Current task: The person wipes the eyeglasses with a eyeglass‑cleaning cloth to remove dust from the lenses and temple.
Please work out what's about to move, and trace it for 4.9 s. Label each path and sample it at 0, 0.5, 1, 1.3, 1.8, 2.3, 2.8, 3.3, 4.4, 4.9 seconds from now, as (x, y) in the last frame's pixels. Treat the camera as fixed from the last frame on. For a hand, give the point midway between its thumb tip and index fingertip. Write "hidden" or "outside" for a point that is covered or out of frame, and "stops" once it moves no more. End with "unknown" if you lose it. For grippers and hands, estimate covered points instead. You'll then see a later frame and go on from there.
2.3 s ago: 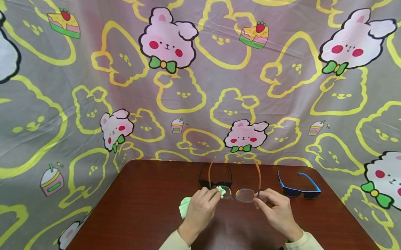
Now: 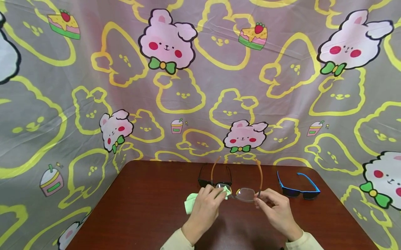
light green cleaning cloth: (206, 198) (207, 199) (208, 200) (209, 202) (212, 202) (212, 201) (212, 201) (214, 201) (215, 202) (217, 202)
left hand: (222, 196) (223, 197) (225, 199) (227, 202) (232, 203) stops
right hand: (255, 200) (255, 200) (255, 199) (254, 198) (250, 198) (248, 200) stops

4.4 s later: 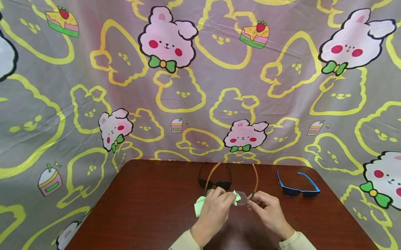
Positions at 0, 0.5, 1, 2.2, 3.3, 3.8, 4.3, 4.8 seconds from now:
light green cleaning cloth: (216, 202) (217, 202) (222, 203) (226, 204) (236, 198) (232, 192) (231, 192) (229, 194)
clear eyeglasses with orange temples: (229, 195) (229, 195) (229, 195) (229, 195) (225, 201) (229, 205) (231, 206) (235, 209)
left hand: (232, 200) (233, 202) (237, 206) (235, 210) (234, 203) (231, 199) (231, 195) (229, 196)
right hand: (248, 202) (249, 202) (248, 202) (249, 200) (246, 198) (243, 198) (241, 199) (239, 200)

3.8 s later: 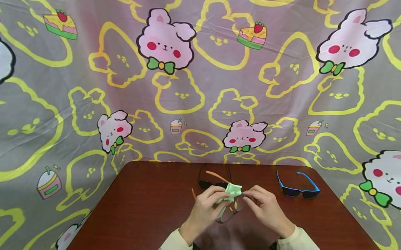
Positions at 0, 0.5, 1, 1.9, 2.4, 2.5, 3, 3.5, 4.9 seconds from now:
light green cleaning cloth: (232, 192) (230, 193) (229, 195) (222, 212) (225, 212) (225, 211) (224, 211) (222, 212) (216, 211)
clear eyeglasses with orange temples: (229, 206) (230, 207) (235, 210) (237, 215) (238, 217) (238, 218) (237, 219) (237, 220) (242, 222)
left hand: (231, 200) (230, 196) (228, 196) (230, 201) (231, 202) (232, 202) (232, 203) (230, 202) (222, 200)
right hand: (242, 199) (241, 200) (239, 201) (237, 204) (237, 205) (237, 205) (237, 206) (238, 206) (246, 207)

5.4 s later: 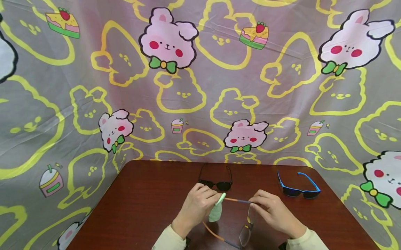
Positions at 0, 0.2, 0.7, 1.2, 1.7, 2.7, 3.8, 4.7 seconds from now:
light green cleaning cloth: (216, 209) (216, 208) (215, 207) (212, 205) (206, 201) (193, 212) stops
clear eyeglasses with orange temples: (246, 222) (246, 222) (248, 223) (250, 222) (254, 216) (260, 192) (259, 187) (258, 187)
left hand: (220, 197) (220, 196) (217, 195) (215, 194) (206, 191) (196, 199) stops
right hand: (250, 206) (250, 206) (253, 205) (255, 204) (261, 199) (274, 183) (275, 186) (275, 188)

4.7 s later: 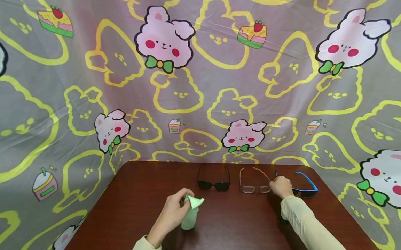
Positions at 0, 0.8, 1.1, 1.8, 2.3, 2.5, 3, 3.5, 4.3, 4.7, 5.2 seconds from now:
light green cleaning cloth: (191, 211) (189, 212) (190, 211) (191, 213) (189, 213) (189, 211) (190, 204) (189, 196) (184, 197) (184, 195) (191, 192)
black sunglasses: (213, 185) (213, 185) (213, 185) (213, 185) (212, 186) (211, 185) (210, 179) (208, 180) (219, 187) (222, 192) (220, 197)
left hand: (192, 200) (191, 197) (191, 198) (193, 197) (193, 197) (192, 198) (189, 197) (188, 192) (185, 183) (185, 185) (190, 186)
right hand: (273, 188) (260, 177) (242, 177) (230, 183) (228, 185) (226, 185) (225, 182) (226, 184) (239, 191) (242, 196) (240, 200)

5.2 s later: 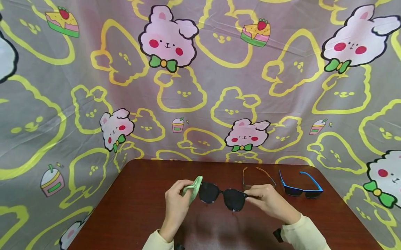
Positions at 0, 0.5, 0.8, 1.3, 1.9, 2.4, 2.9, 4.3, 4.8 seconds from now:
light green cleaning cloth: (194, 190) (201, 196) (202, 196) (205, 191) (211, 191) (213, 191) (216, 192) (207, 199) (210, 202)
left hand: (193, 184) (202, 189) (203, 192) (204, 189) (208, 193) (210, 194) (214, 195) (225, 197) (230, 198)

